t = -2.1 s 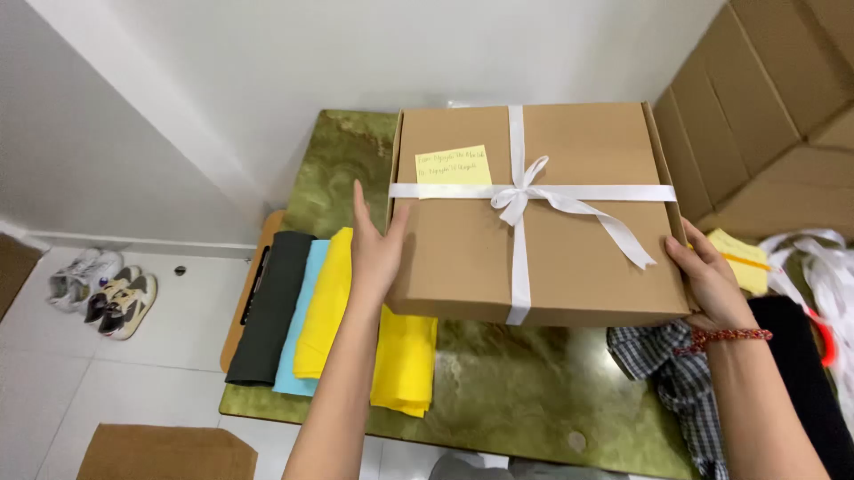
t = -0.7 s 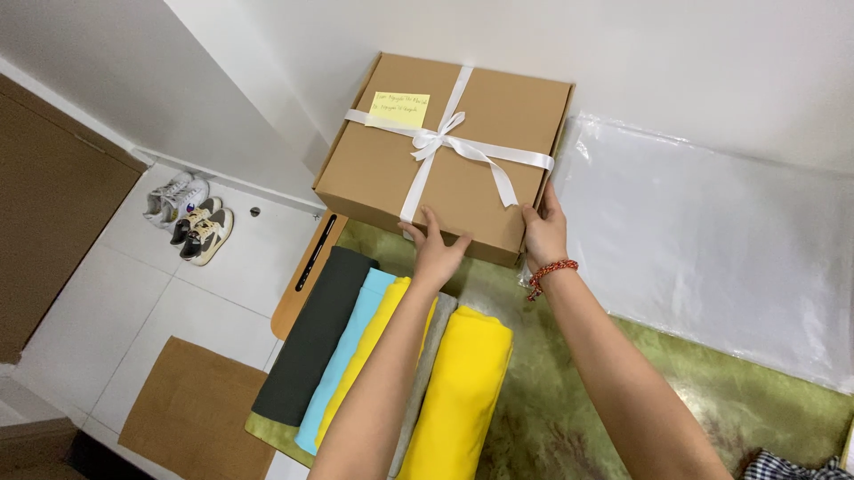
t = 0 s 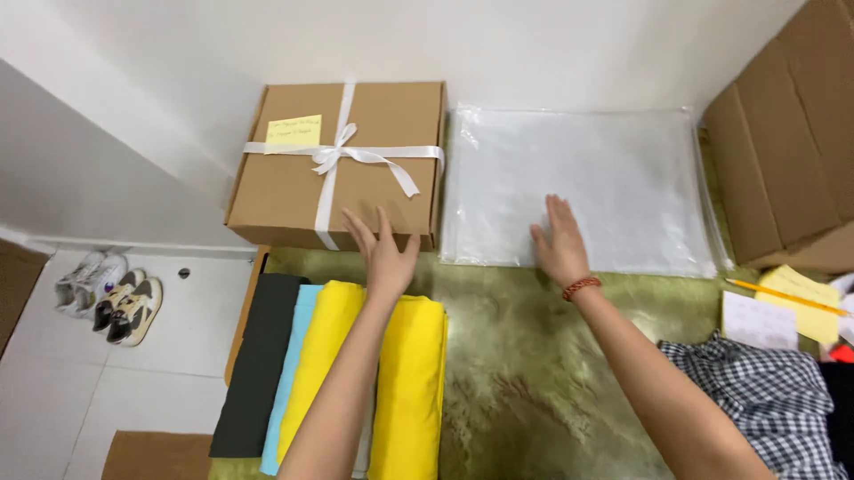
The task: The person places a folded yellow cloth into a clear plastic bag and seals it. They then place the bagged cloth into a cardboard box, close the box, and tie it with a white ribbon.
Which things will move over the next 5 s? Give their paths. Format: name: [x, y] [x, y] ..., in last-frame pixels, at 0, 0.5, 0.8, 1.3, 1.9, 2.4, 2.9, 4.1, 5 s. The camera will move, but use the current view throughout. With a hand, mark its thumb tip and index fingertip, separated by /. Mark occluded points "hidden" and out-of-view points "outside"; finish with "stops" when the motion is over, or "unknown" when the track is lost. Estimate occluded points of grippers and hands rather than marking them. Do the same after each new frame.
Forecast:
clear plastic zip bag: [580, 191] [580, 191] [579, 192] [608, 204] [580, 225] [577, 202] [577, 206] [586, 304] [564, 331]
left hand: [414, 234]/[379, 206] [536, 324]/[524, 295] [535, 311]/[523, 282] [538, 262]/[515, 232] [503, 281]/[501, 273] [508, 263]/[503, 255] [506, 263]/[511, 251] [533, 363]/[522, 381] [490, 376]/[485, 398]
right hand: [533, 228]/[548, 198] [665, 286]/[671, 260] [685, 269]/[687, 267] [737, 270]/[744, 268] [663, 325]/[670, 304] [685, 280]/[680, 250] [684, 273]/[709, 266] [592, 382]/[586, 386] [590, 367]/[581, 380]

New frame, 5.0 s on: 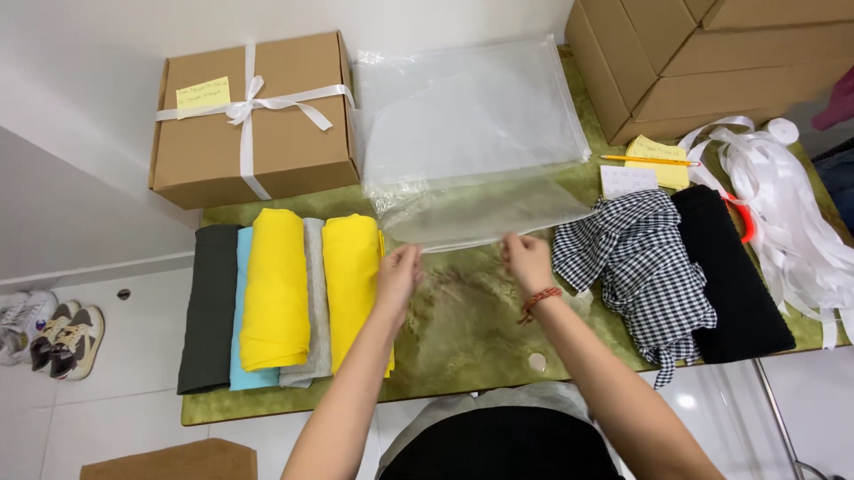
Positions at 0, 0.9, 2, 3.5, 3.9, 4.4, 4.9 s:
clear plastic zip bag: [467, 193] [483, 214] [502, 202] [458, 184] [455, 183] [452, 184] [470, 166]
rolled yellow cloth: [355, 291] [355, 291] [355, 291] [355, 291] [359, 284] [456, 306] [519, 283]
left hand: [418, 250]/[415, 266] [523, 246]/[502, 243] [468, 245]/[488, 224] [448, 219]/[441, 205] [448, 209]/[444, 204] [424, 198]/[430, 197] [439, 228]/[444, 218]
right hand: [505, 237]/[500, 249] [608, 189]/[596, 206] [548, 224]/[536, 229] [397, 282]/[403, 271] [379, 292]/[391, 265] [423, 312]/[428, 266] [509, 282]/[504, 244]

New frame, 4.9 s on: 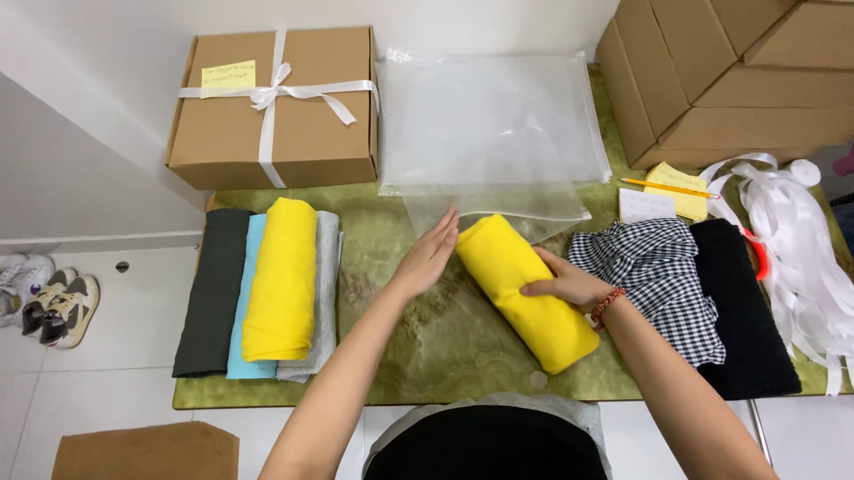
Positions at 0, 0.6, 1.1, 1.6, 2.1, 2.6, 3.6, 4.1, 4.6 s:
clear plastic zip bag: [494, 171] [493, 199] [491, 205] [512, 196] [504, 195] [492, 204] [492, 233] [487, 230] [488, 216]
rolled yellow cloth: [527, 293] [496, 202] [482, 183] [480, 143] [459, 121] [463, 127] [474, 156] [481, 148] [478, 141]
left hand: [457, 230]/[460, 220] [477, 275]/[477, 247] [441, 235]/[392, 232] [461, 259]/[441, 225] [452, 289]/[432, 247] [446, 260]/[434, 251] [424, 305]/[412, 292] [431, 178]/[413, 159] [473, 145]/[461, 125]
right hand: [519, 292]/[516, 253] [497, 188]/[506, 190] [496, 173]/[475, 200] [479, 157]/[488, 153] [460, 140]/[466, 136] [509, 272]/[496, 260] [571, 278]/[584, 288] [552, 175]/[560, 165] [484, 126]/[482, 110]

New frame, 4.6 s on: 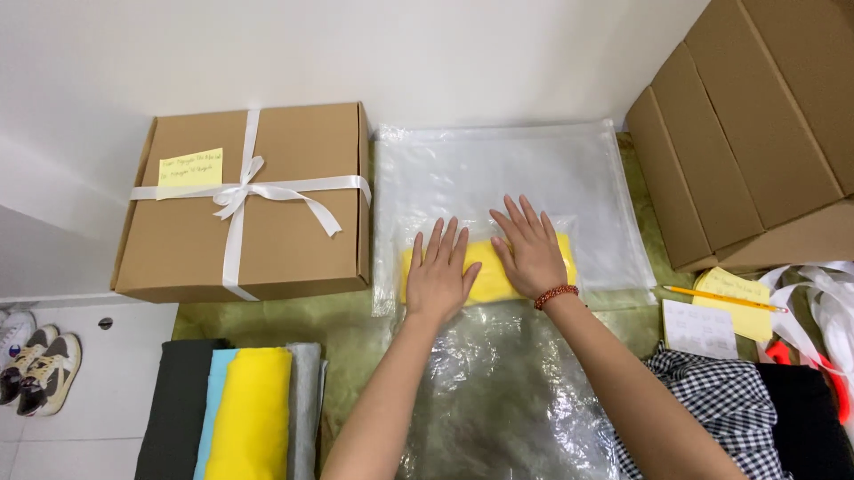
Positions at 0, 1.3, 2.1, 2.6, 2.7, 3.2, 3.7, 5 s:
clear plastic zip bag: [500, 353] [508, 348] [492, 338] [490, 339] [493, 337] [501, 343] [499, 381] [491, 385]
left hand: [481, 263]/[465, 232] [482, 264]/[432, 237] [544, 220]/[530, 223] [523, 215]/[516, 214] [506, 219]/[502, 215] [467, 247]/[450, 239] [455, 326]/[436, 287] [429, 465]/[409, 423]
right hand: [494, 237]/[491, 213] [506, 242]/[517, 225] [568, 223]/[573, 229] [574, 227]/[579, 230] [586, 226]/[593, 219] [503, 255]/[502, 248] [524, 315]/[539, 280] [554, 467]/[559, 432]

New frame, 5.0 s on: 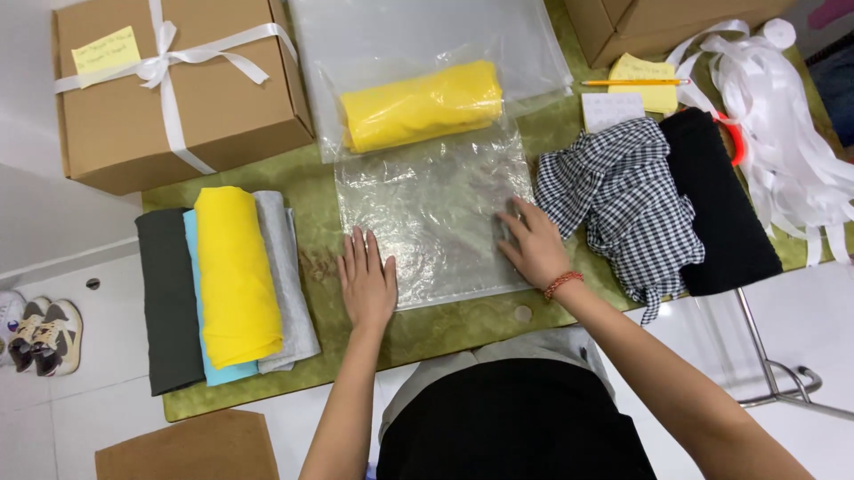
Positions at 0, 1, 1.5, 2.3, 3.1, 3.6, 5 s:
clear plastic zip bag: [434, 187] [431, 180] [429, 179] [424, 180] [420, 176] [435, 152] [433, 156]
left hand: [393, 260]/[370, 233] [513, 222]/[511, 217] [519, 206]/[509, 210] [509, 175]/[495, 192] [514, 162]/[502, 179] [368, 249]/[358, 269] [333, 130]/[341, 137]
right hand: [498, 242]/[498, 215] [523, 218]/[519, 213] [525, 203]/[520, 205] [513, 163]/[505, 178] [533, 132]/[526, 162] [589, 124]/[581, 152] [519, 99]/[519, 118]

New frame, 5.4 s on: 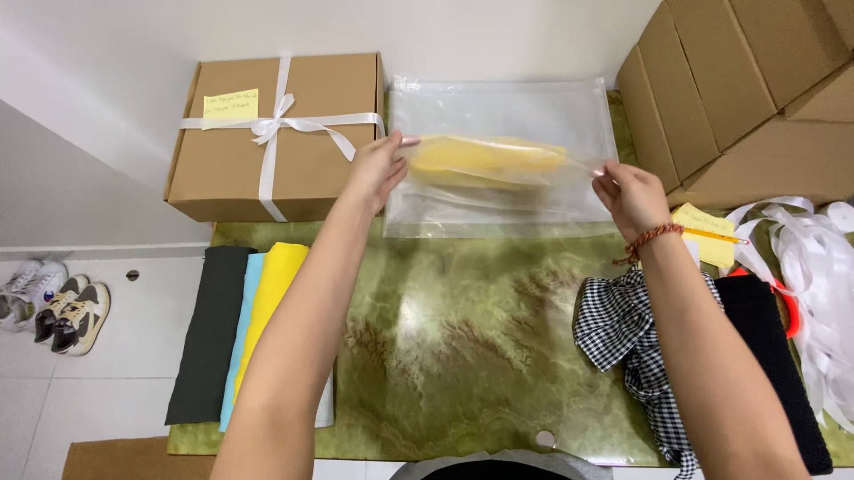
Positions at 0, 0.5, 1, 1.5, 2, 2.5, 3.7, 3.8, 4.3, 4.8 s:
clear plastic zip bag: [494, 171] [486, 264] [484, 281] [481, 291] [473, 303] [473, 310] [476, 324] stops
rolled yellow cloth: [487, 160] [485, 236] [489, 258] [483, 266] [473, 279] [477, 290] [476, 306] [476, 305] [478, 319] [475, 330]
left hand: [401, 126]/[401, 134] [397, 295]/[393, 298] [392, 314]/[386, 315] [383, 316]/[385, 320] [393, 318]/[391, 325] [384, 333]/[386, 349] [406, 269]/[389, 272] [411, 268]/[399, 275] [417, 275]/[402, 274] [401, 271]/[396, 271]
right hand: [606, 159]/[604, 169] [576, 303]/[577, 308] [564, 345]/[568, 343] [582, 303]/[574, 315] [559, 319]/[562, 328] [572, 330]/[570, 336] [552, 276]/[559, 286] [543, 272]/[554, 286] [533, 289]/[546, 289] [547, 283]/[552, 281]

